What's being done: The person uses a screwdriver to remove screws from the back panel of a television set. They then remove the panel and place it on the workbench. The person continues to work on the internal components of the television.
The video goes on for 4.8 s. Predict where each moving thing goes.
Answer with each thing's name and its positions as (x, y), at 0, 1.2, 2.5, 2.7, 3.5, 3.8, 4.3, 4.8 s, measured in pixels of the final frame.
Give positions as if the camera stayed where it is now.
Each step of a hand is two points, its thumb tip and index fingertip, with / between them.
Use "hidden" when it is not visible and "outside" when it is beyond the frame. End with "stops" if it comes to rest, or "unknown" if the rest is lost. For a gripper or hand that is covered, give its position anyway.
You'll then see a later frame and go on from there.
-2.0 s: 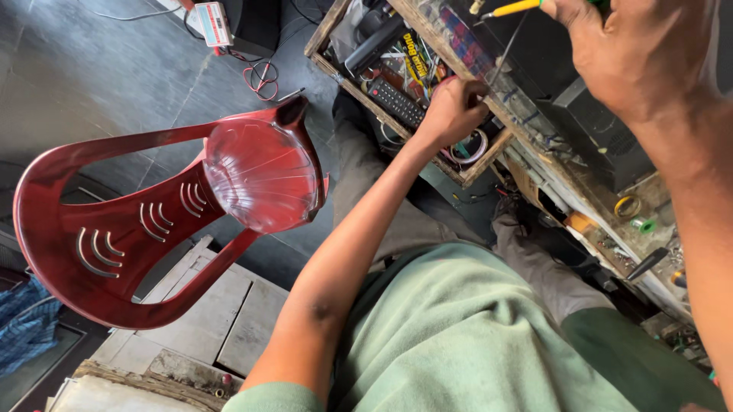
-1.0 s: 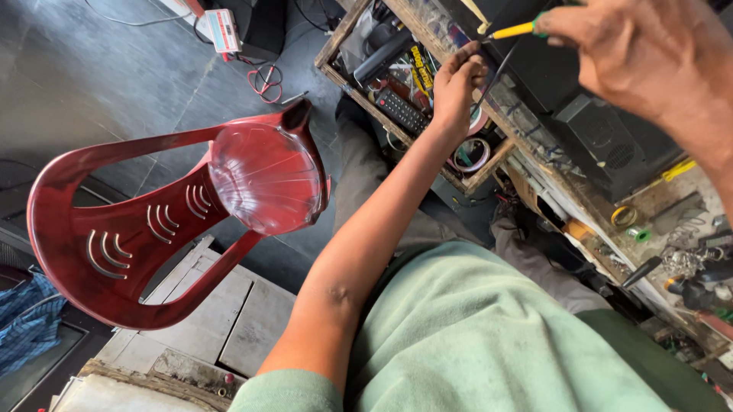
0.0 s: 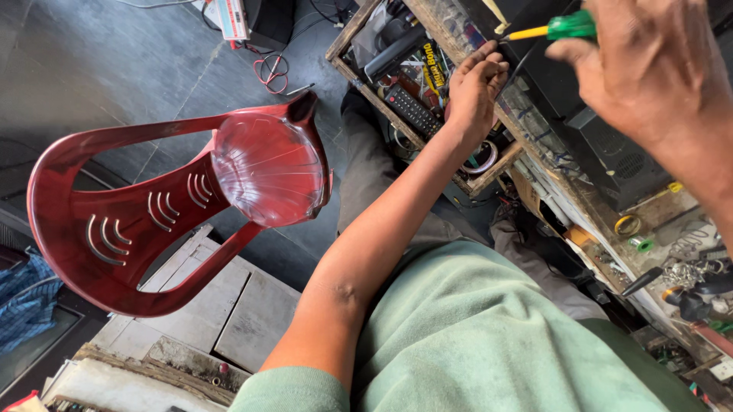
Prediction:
green-handled screwdriver with yellow shaft: (547, 31) (550, 23) (560, 44) (568, 35) (546, 23) (548, 23) (550, 24) (553, 20)
left hand: (494, 63)/(493, 44) (499, 56)/(497, 39) (481, 49)/(490, 42) (484, 46)/(491, 39) (487, 54)/(493, 36) (490, 54)/(493, 36) (498, 54)/(496, 35) (500, 53)/(498, 33)
right hand: (575, 37)/(583, 21) (571, 33)/(589, 10) (587, 49)/(597, 41) (587, 49)/(595, 42) (577, 39)/(581, 33) (578, 35)/(579, 30) (580, 32)/(577, 28) (584, 31)/(579, 28)

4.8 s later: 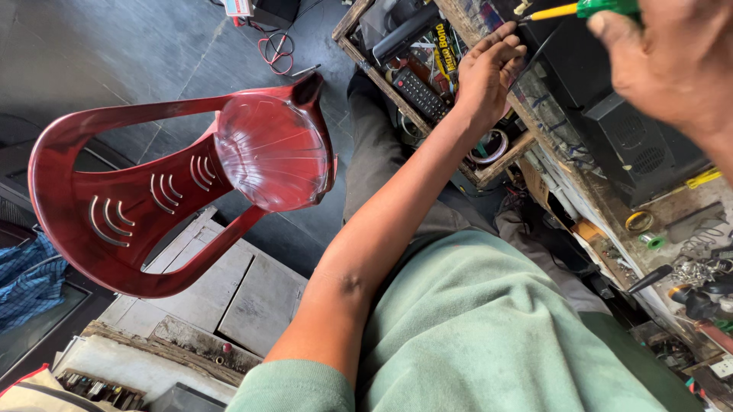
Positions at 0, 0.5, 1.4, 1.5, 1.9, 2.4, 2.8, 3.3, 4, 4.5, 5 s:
green-handled screwdriver with yellow shaft: (575, 9) (574, 20) (589, 10) (587, 15) (583, 10) (572, 9) (568, 15) (572, 16) (602, 7) (576, 16) (591, 15)
left hand: (511, 45)/(511, 24) (513, 52)/(513, 29) (501, 51)/(507, 31) (501, 56)/(506, 30) (501, 60)/(508, 25) (506, 59)/(507, 29) (512, 63)/(509, 24) (518, 64)/(508, 25) (525, 63)/(515, 26) stops
right hand: (606, 21)/(602, 18) (602, 21)/(595, 18) (592, 34)/(614, 10) (594, 31)/(614, 9) (596, 32)/(615, 10) (604, 24)/(621, 7) (619, 22)/(593, 25) (621, 24)/(597, 27) (615, 24)/outside (610, 37)/(598, 22) (613, 45)/(616, 33)

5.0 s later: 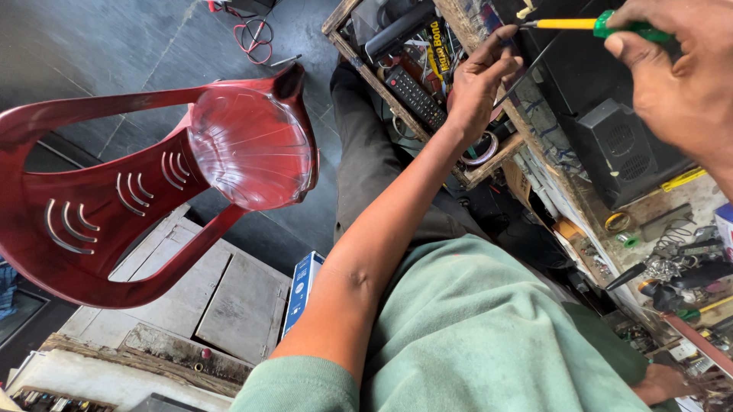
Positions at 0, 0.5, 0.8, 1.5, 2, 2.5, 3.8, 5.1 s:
green-handled screwdriver with yellow shaft: (594, 24) (592, 37) (596, 43) (597, 44) (626, 61) outside hidden outside
left hand: (516, 64)/(513, 30) (500, 38)/(507, 36) (505, 40)/(507, 40) (504, 42)/(504, 42) (505, 43)/(504, 46) outside outside outside
right hand: (614, 56)/(618, 43) (622, 66)/(624, 54) (613, 60)/(624, 48) (608, 74)/(616, 50) (647, 72)/(665, 46) outside unknown

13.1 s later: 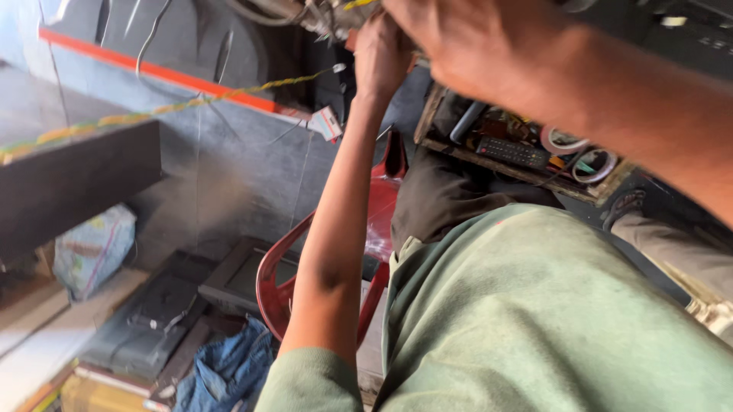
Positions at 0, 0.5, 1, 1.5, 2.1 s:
green-handled screwdriver with yellow shaft: hidden hidden outside (669, 172) (560, 157)
left hand: (412, 34)/(405, 24) (418, 7)/outside outside outside outside
right hand: (414, 34)/(408, 0) (453, 33)/(451, 11) (525, 38)/outside (712, 194)/(702, 185) (589, 169)/(584, 166)

